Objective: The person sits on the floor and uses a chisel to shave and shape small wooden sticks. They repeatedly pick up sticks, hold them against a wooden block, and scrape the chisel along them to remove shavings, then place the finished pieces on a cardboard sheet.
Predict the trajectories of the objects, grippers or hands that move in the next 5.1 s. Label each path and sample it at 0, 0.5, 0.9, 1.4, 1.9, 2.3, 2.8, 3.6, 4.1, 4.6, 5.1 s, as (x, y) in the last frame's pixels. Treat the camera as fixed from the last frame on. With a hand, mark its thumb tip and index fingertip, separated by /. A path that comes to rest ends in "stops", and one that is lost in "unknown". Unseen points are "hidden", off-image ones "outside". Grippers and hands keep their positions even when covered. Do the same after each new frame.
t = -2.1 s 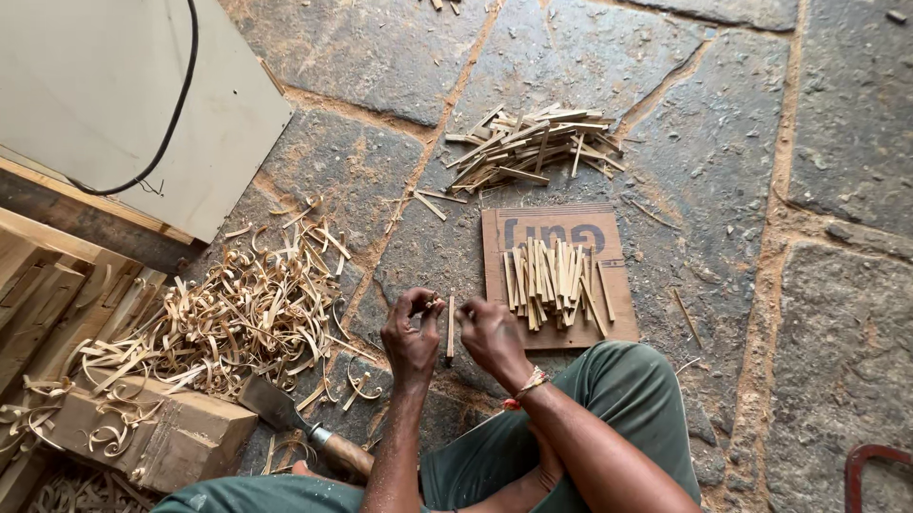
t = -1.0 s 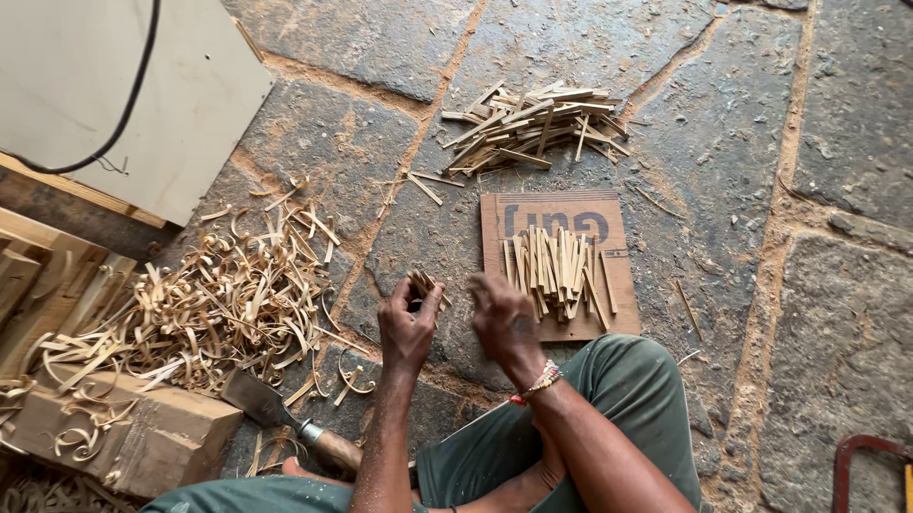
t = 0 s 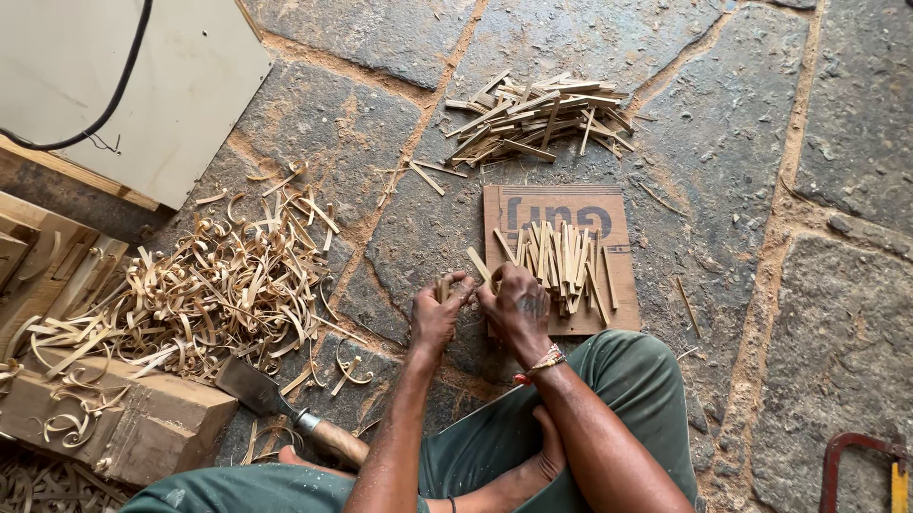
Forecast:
small bunch of wooden sticks: (445, 289) (440, 290) (441, 275) (440, 287) (437, 290) (436, 287) (423, 264) stops
thin wooden stick: (505, 247) (505, 247) (504, 246) (485, 261) (474, 267) hidden hidden hidden hidden hidden hidden
left hand: (466, 282)/(462, 278) (457, 283)/(465, 269) (436, 271)/(443, 273) (431, 268)/(440, 261) (431, 267)/(439, 260) (435, 265)/(441, 272) (435, 262)/(379, 239) (475, 279)/(481, 263) (472, 282)/(476, 266) (436, 270)/(421, 253) (471, 282)/(464, 266)
right hand: (488, 278)/(498, 278) (466, 277)/(466, 268) (500, 264)/(502, 260) (491, 269)/(491, 265) (474, 279)/(470, 270) (479, 278)/(475, 272) (508, 274)/(520, 270) (490, 279)/(486, 277) (487, 279)/(475, 264) (484, 280)/(479, 270) (471, 295)/(471, 279)

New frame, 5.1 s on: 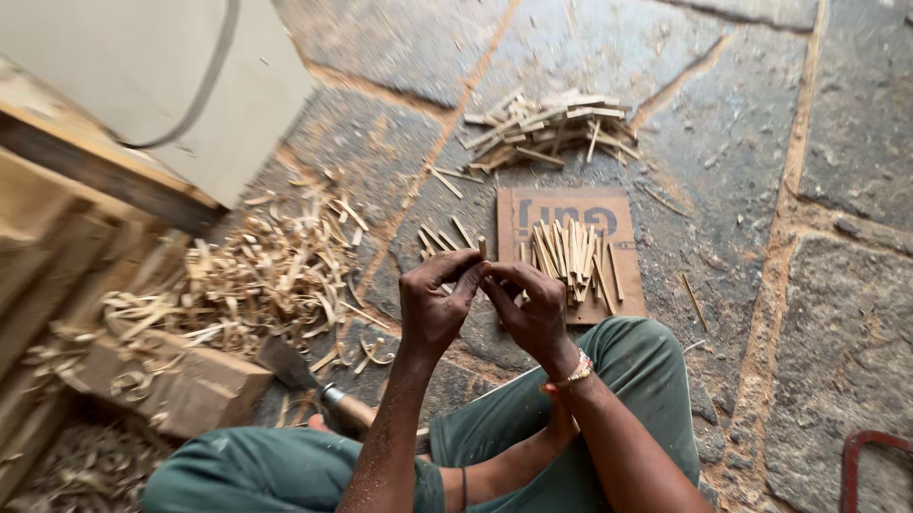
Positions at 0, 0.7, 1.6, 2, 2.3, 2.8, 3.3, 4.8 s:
wide chisel with wooden handle: (321, 388) (321, 388) (359, 375) (358, 372) (322, 419) (337, 436) (352, 433) (319, 419)
thin wooden stick: (482, 256) (363, 381) (245, 388) (220, 396) (147, 412) stops
left hand: (484, 268)/(478, 254) (351, 397)/(338, 386) (239, 374)/(245, 386) (216, 377)/(223, 384) (313, 415)/(324, 403) (367, 414)/(351, 440) (373, 407)/(356, 437) (347, 411)/(363, 374)
right hand: (484, 282)/(484, 267) (383, 367)/(381, 349) (395, 405)/(398, 380) (401, 408)/(399, 373) (417, 453)/(409, 409) (431, 456)/(409, 431) (451, 440)/(461, 386) (405, 435)/(398, 422)

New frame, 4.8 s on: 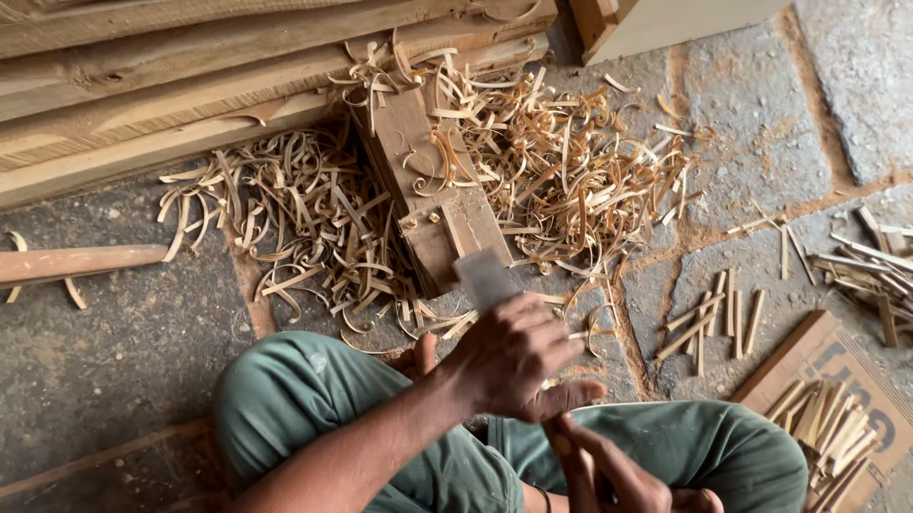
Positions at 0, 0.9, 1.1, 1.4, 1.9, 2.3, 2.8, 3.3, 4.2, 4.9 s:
wide chisel with wooden handle: (534, 363) (498, 309) (529, 307) (527, 377) (498, 313) (532, 311) (524, 378) (513, 337) (524, 316) (534, 335)
thin wooden stick: (454, 234) (454, 234) (454, 234) (454, 234) (454, 234) (454, 234) (454, 234) (454, 234) (442, 218) (441, 232)
left hand: (587, 399)/(572, 346) (557, 296)/(557, 242) (577, 320)/(572, 265) (591, 396)/(561, 361) (558, 309)/(559, 262) (576, 330)/(569, 282) (586, 391)/(572, 349) (561, 332)/(574, 274) (439, 223)/(437, 235) (438, 227)/(436, 232)
right hand: (565, 432)/(567, 415) (525, 354)/(522, 347) (548, 369)/(548, 348) (559, 435)/(559, 412) (524, 363)/(523, 365) (555, 371)/(550, 348) (559, 435)/(556, 415) (533, 380)/(530, 378) (541, 369)/(542, 350) (559, 390)/(558, 369)

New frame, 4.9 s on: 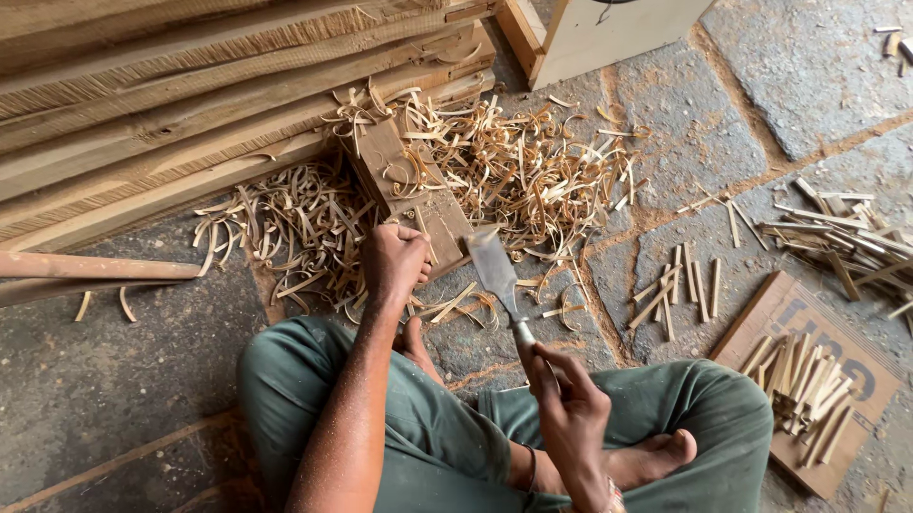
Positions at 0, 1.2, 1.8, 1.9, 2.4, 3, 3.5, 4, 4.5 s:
wide chisel with wooden handle: (516, 319) (502, 344) (475, 292) (476, 289) (502, 343) (486, 301) (475, 297) (505, 329) (492, 295)
left hand: (424, 235)/(424, 240) (539, 317)/(528, 291) (517, 262)/(515, 218) (514, 257)/(512, 209) (537, 302)/(542, 280) (518, 265)/(524, 235) (530, 260)/(517, 212) (558, 317)/(563, 283) (544, 290)/(546, 254)
right hand: (543, 366)/(542, 349) (538, 392)/(536, 371) (502, 333)/(500, 337) (503, 329)/(498, 329) (542, 388)/(539, 370) (520, 348)/(517, 340) (504, 331)/(502, 329) (547, 376)/(545, 368) (531, 346)/(529, 337)

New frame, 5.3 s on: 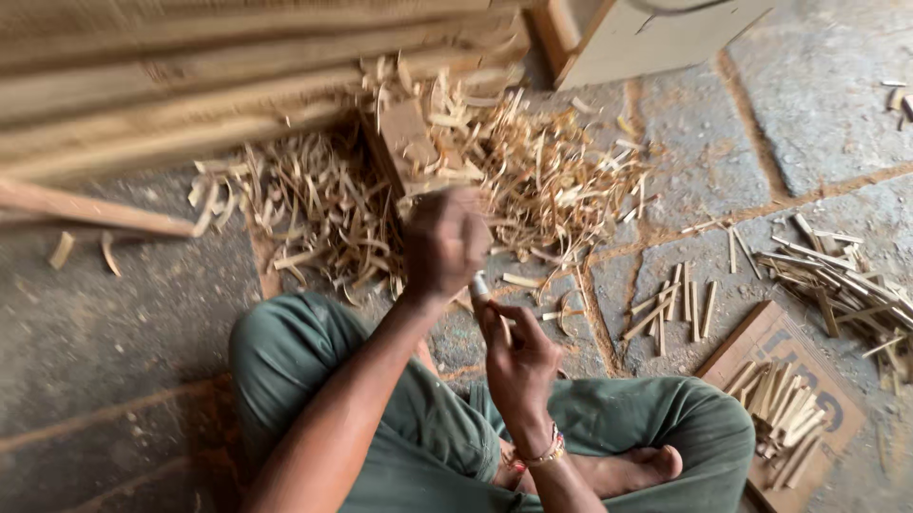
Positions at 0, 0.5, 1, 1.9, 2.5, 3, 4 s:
wide chisel with wooden handle: (476, 282) (518, 275) (497, 277) (507, 283) stops
thin wooden stick: (440, 209) (441, 202) (529, 318) (726, 376) stops
thin wooden stick: hidden hidden hidden hidden (690, 402) (758, 409) (739, 473)
left hand: (471, 212)/(471, 196) (435, 214)/(432, 222) (507, 309)/(503, 294) (610, 296)/(604, 296) (654, 350)/(649, 352) (645, 357)/(643, 346) (739, 478)/(738, 461)
right hand: (495, 313)/(494, 303) (516, 310)/(523, 301) (497, 321)/(515, 307) (788, 500)/(800, 495) (677, 423)/(678, 428) (736, 437)/(744, 429) (695, 501)/(683, 488)

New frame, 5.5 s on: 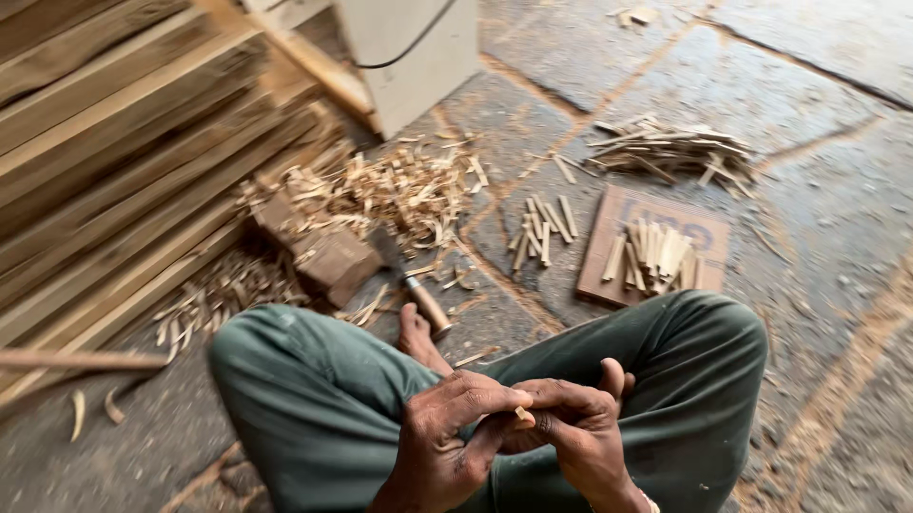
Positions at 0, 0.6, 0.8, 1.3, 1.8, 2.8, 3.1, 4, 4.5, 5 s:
wide chisel with wooden handle: (405, 278) (405, 278) (408, 278) (423, 288) (417, 285) (402, 310) (406, 309) (404, 306) (406, 300) (411, 269)
thin wooden stick: (522, 416) (408, 315) (345, 265) (345, 277) (324, 255) (324, 255) (324, 255) (324, 255) (324, 255) hidden
left hand: (515, 413)/(521, 396) (409, 317)/(406, 323) (352, 273)/(357, 288) (346, 273)/(345, 278) (431, 294)/(419, 297) (442, 294)/(428, 318) (448, 299)/(451, 302) (443, 297)/(446, 313) (452, 282)/(451, 267) (373, 258)/(373, 257)
right hand: (527, 412)/(519, 397) (439, 342)/(440, 326) (430, 318)/(439, 285) (445, 324)/(448, 306) (465, 358)/(466, 317) (457, 351)/(451, 331) (450, 349)/(446, 332) (455, 341)/(452, 322) (432, 321)/(435, 322) (450, 302)/(448, 290)

